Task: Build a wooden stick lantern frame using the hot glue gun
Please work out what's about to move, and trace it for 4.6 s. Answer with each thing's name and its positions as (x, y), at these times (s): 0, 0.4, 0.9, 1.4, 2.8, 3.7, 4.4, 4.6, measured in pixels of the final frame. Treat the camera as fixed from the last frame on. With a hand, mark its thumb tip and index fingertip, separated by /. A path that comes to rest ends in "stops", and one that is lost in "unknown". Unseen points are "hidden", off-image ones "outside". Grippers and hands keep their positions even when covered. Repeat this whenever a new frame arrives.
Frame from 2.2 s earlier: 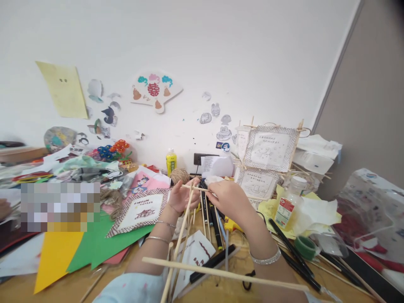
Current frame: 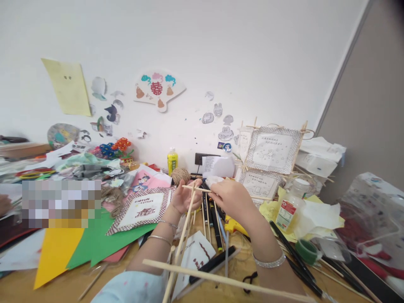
wooden stick lantern frame: (193, 233) (193, 232) (194, 233) (195, 232) (197, 231) (197, 229) (201, 231) (203, 230)
left hand: (184, 181)/(196, 187) (183, 181)/(196, 187) (183, 181)/(195, 188) (183, 182)/(196, 188) (194, 181)/(199, 189) (200, 187)/(199, 188) (203, 187)/(205, 187) (198, 179)/(195, 184)

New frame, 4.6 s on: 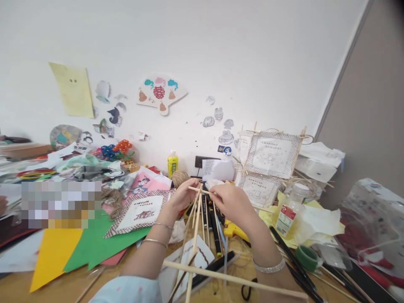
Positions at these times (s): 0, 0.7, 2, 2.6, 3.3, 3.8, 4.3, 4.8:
left hand: (199, 182)/(195, 186) (182, 168)/(177, 175) (140, 161)/(139, 166) (179, 214)/(178, 215) (178, 188)/(182, 195) (181, 182)/(180, 188) unknown

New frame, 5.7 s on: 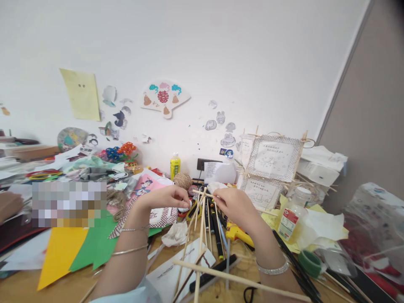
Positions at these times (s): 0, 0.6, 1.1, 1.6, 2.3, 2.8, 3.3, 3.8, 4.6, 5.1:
left hand: (191, 207)/(190, 209) (186, 190)/(188, 195) (185, 182)/(188, 185) (183, 215)/(189, 219) (184, 181)/(188, 185) (189, 198)/(191, 206) (180, 189)/(185, 195) (184, 180)/(188, 185) (182, 190)/(186, 195) (176, 190)/(172, 196)

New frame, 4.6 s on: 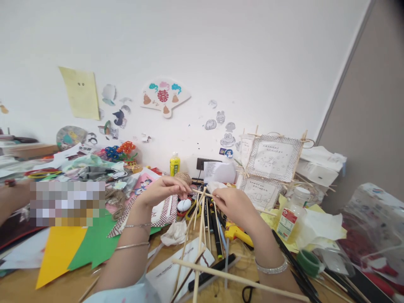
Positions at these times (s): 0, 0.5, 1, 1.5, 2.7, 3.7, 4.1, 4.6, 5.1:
wooden stick lantern frame: (206, 234) (206, 234) (205, 235) (205, 235) (204, 234) (219, 231) (212, 230) stops
left hand: (182, 189)/(185, 194) (176, 190)/(172, 195) (181, 184)/(175, 191) (181, 189)/(183, 181) (198, 196)/(210, 199) (209, 179)/(217, 191) (212, 184)/(212, 191) (214, 190)/(211, 193) (214, 186)/(212, 190)
right hand: (216, 197)/(218, 204) (215, 197)/(218, 204) (215, 197)/(217, 204) (216, 197)/(217, 204) (214, 196)/(215, 203) (226, 193)/(226, 198) (221, 192)/(221, 197) stops

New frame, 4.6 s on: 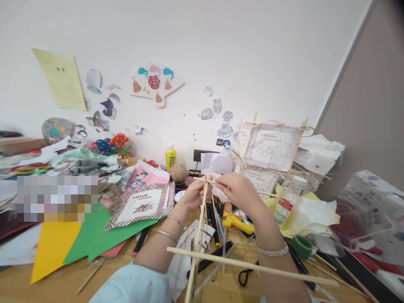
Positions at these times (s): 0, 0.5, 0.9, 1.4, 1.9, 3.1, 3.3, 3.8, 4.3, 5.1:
wooden stick lantern frame: (205, 221) (205, 221) (213, 206) (189, 176) (215, 182) (231, 180) stops
left hand: (211, 181)/(208, 185) (210, 178)/(208, 182) (196, 159)/(197, 167) (154, 142)/(153, 155) (178, 146)/(187, 155) (150, 142)/(153, 150) (166, 148)/(168, 146) (169, 154)/(170, 152) (171, 150)/(177, 148) (170, 151)/(175, 154)
right hand: (216, 184)/(216, 189) (217, 182)/(217, 187) (228, 175)/(219, 167) (238, 171)/(230, 166) (266, 161)/(261, 163) (285, 161)/(283, 164) (284, 161)/(281, 164) stops

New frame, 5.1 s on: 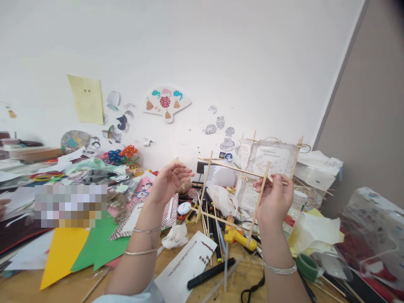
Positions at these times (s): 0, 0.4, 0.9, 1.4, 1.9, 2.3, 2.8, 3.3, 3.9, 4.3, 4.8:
wooden stick lantern frame: (231, 194) (233, 193) (235, 191) (240, 190) (242, 191) (242, 193) (240, 195) (236, 197) (243, 195) (245, 192) (248, 189)
left hand: (179, 164)/(183, 167) (189, 172)/(186, 171) (183, 180)/(186, 171) (190, 184)/(193, 175) (191, 172)/(193, 172) (193, 176)/(195, 172) (194, 174)/(199, 167) (201, 183)/(202, 175) (196, 172)/(201, 173) (182, 181)/(176, 183) (195, 203)/(190, 207)
right hand: (278, 175)/(276, 178) (279, 174)/(278, 178) (283, 175)/(282, 178) (289, 174)/(288, 178) (291, 175)/(289, 178) (294, 174)/(291, 177) (295, 174)/(290, 178) (287, 173)/(283, 176) (296, 178)/(292, 180) (298, 179)/(293, 182) (307, 180)/(304, 183)

